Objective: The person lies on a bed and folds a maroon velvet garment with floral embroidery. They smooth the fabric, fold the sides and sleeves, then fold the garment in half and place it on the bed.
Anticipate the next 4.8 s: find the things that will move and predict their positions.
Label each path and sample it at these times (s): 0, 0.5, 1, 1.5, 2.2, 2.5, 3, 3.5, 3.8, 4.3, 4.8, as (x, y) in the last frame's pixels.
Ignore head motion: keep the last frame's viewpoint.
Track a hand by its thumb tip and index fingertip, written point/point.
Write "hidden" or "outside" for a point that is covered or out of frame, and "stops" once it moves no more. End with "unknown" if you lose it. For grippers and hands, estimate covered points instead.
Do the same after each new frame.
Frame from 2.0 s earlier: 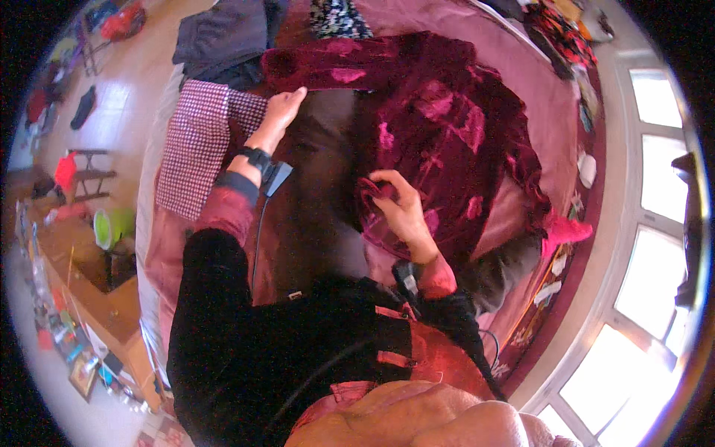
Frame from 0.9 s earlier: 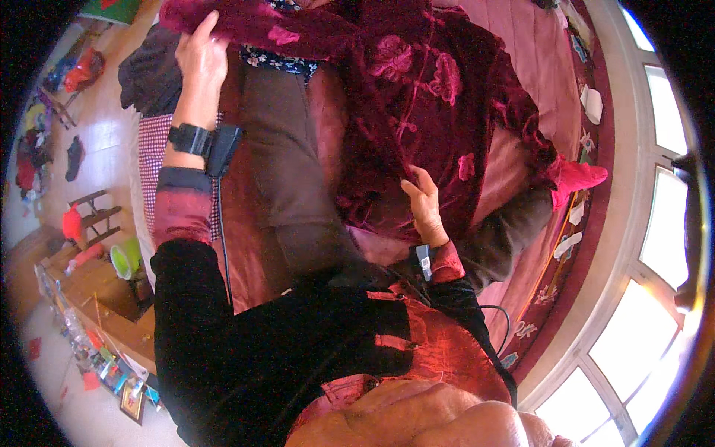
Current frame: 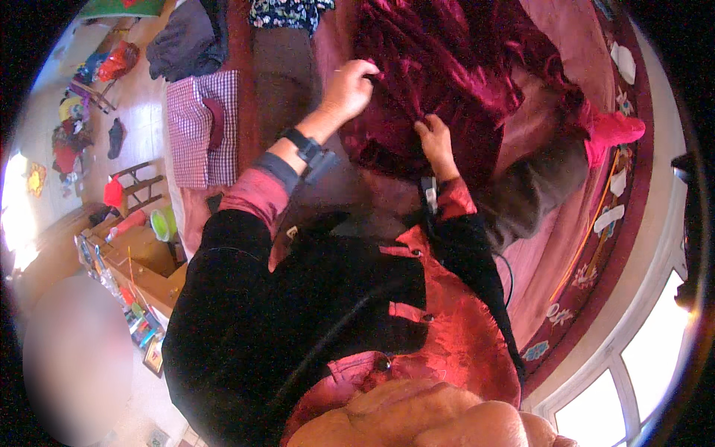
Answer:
maroon velvet floral garment: (430, 73) (431, 86) (449, 99) (439, 98) (455, 113) (447, 111) (446, 108) (432, 104) (432, 105) (432, 105) (438, 67)
left hand: (367, 78)/(375, 68) (377, 142)/(370, 110) (377, 116)/(365, 93) (349, 128)/(353, 115) (346, 122)/(333, 103) (359, 142)/(348, 136) (352, 138)/(346, 132) (337, 155)/(333, 157) (351, 155)/(341, 156) (345, 154)/(347, 150) (368, 141)/(361, 137)
right hand: (416, 122)/(421, 118) (411, 129)/(411, 122) (385, 106)/(384, 98) (407, 131)/(410, 127) (377, 93)/(376, 93) (365, 85)/(367, 86) (373, 105)/(372, 99) (391, 150)/(394, 149) (396, 155)/(401, 157) (397, 157)/(404, 160) (411, 144)/(416, 146)

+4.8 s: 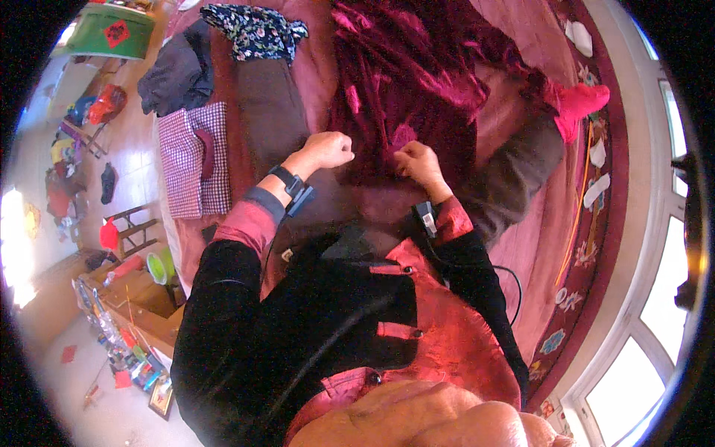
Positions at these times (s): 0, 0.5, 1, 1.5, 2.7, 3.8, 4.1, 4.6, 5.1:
maroon velvet floral garment: (408, 78) (409, 79) (395, 84) (411, 100) (400, 100) (395, 106) (406, 103) (380, 115) (394, 85)
left hand: (352, 157)/(345, 154) (358, 98)/(358, 98) (367, 109)/(363, 105) (364, 143)/(362, 140) (277, 123)/(271, 117) (324, 160)/(321, 143) (342, 166)/(334, 141) (341, 148)/(345, 134) (348, 162)/(352, 145)
right hand: (393, 155)/(398, 157) (437, 103)/(447, 86) (407, 51)/(399, 44) (388, 151)/(396, 150) (343, 147)/(336, 131) (327, 140)/(320, 139) (348, 101)/(341, 104) (408, 92)/(397, 88) (400, 112)/(391, 110)

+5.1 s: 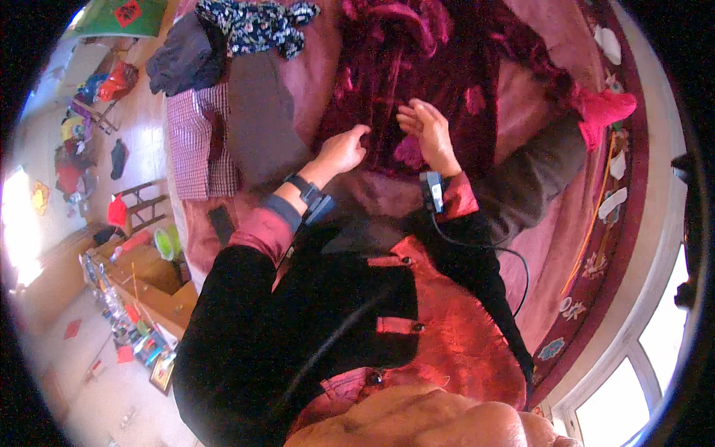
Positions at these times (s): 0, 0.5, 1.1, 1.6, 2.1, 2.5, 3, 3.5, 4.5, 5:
maroon velvet floral garment: (413, 73) (416, 64) (419, 56) (421, 59) (420, 53) (410, 59) (426, 80) (429, 123) (446, 112) (448, 115)
left hand: (361, 150)/(366, 132) (356, 129)/(359, 116) (358, 129)/(362, 117) (357, 128)/(359, 117) (359, 127)/(361, 117) (358, 130)/(362, 115) (362, 122)/(364, 110) (361, 122)/(357, 121) (386, 105)/(395, 92) (390, 105)/(404, 100)
right hand: (418, 102)/(409, 99) (420, 42)/(439, 24) (524, 41)/(524, 28) (485, 61)/(484, 47) (405, 98)/(411, 92) (403, 41)/(422, 26) (399, 163)/(380, 153) (440, 147)/(442, 133) (420, 148)/(421, 133) (425, 134)/(430, 116)

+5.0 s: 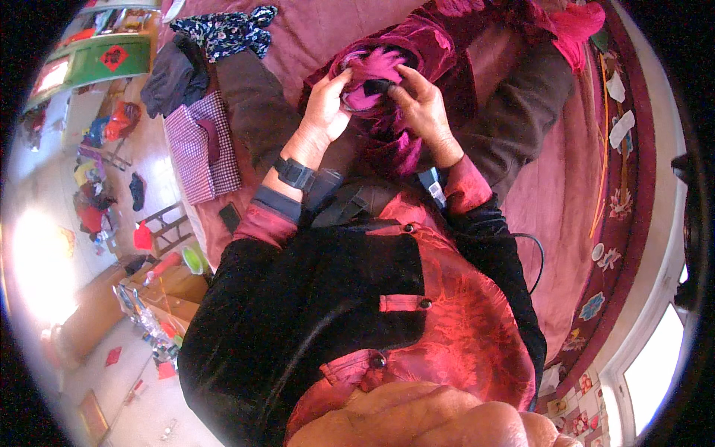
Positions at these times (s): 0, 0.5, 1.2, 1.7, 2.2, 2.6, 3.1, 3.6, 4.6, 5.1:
maroon velvet floral garment: (408, 61) (404, 61) (417, 58) (414, 70) (418, 69) (421, 65) (419, 70) (424, 62) (419, 62) (414, 58)
left hand: (346, 66)/(361, 58) (361, 90)/(371, 78) (332, 61)/(355, 51) (312, 55)/(333, 42) (313, 57)/(333, 44) (345, 56)/(361, 49) (342, 57)/(354, 53) (358, 63)/(370, 59) (341, 74)/(358, 65) (361, 94)/(367, 67)
right hand: (392, 85)/(394, 69) (407, 64)/(401, 65) (394, 77)/(391, 71) (373, 110)/(372, 100) (368, 108)/(374, 92) (383, 78)/(378, 80) (381, 110)/(377, 100) (400, 91)/(400, 77) (385, 90)/(383, 82) (387, 85)/(386, 73)

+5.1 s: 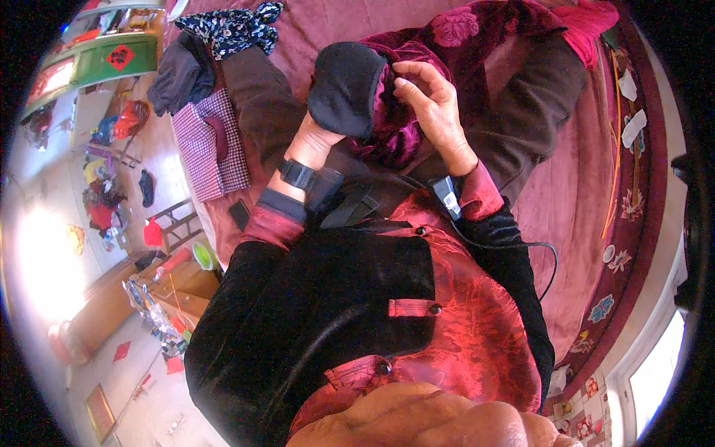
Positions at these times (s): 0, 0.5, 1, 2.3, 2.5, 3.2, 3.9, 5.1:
maroon velvet floral garment: (425, 54) (426, 57) (424, 59) (420, 68) (419, 71) (417, 69) (431, 71) (422, 72)
left hand: (371, 91)/(376, 63) (381, 91)/(381, 65) (378, 92)/(379, 68) (370, 110)/(355, 100) (371, 116)/(358, 107) (370, 109)/(363, 108) (355, 114)/(352, 110) (364, 134)/(367, 129)
right hand: (397, 81)/(396, 69) (381, 84)/(378, 74) (382, 79)/(379, 75) (379, 107)/(378, 99) (378, 111)/(376, 107) (384, 103)/(375, 100) (366, 122)/(367, 115) (367, 137)/(369, 128)

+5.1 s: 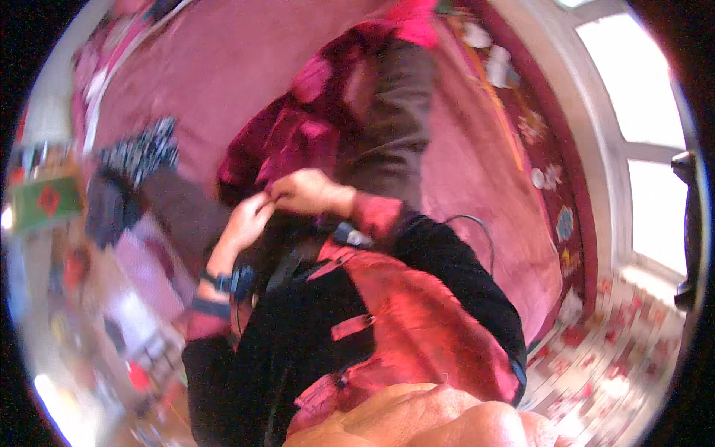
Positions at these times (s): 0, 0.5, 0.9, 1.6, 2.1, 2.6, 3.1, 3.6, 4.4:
maroon velvet floral garment: (296, 132) (276, 134) (276, 132) (279, 140) (281, 146) (279, 144) (271, 141) stops
left hand: (273, 204)/(274, 200) (265, 205)/(269, 204) (258, 179)/(254, 162) (277, 192)/(274, 201) (279, 198)/(276, 211) (273, 192)/(269, 202) (262, 175)/(263, 181) (260, 171)/(263, 174) (263, 184)/(266, 184)
right hand: (276, 206)/(275, 199) (290, 158)/(290, 164) (289, 158)/(286, 164) (282, 199)/(285, 200) (285, 210)/(282, 210) (274, 200)/(275, 204) (274, 178)/(280, 184) (278, 173)/(284, 180) (274, 182)/(272, 187)

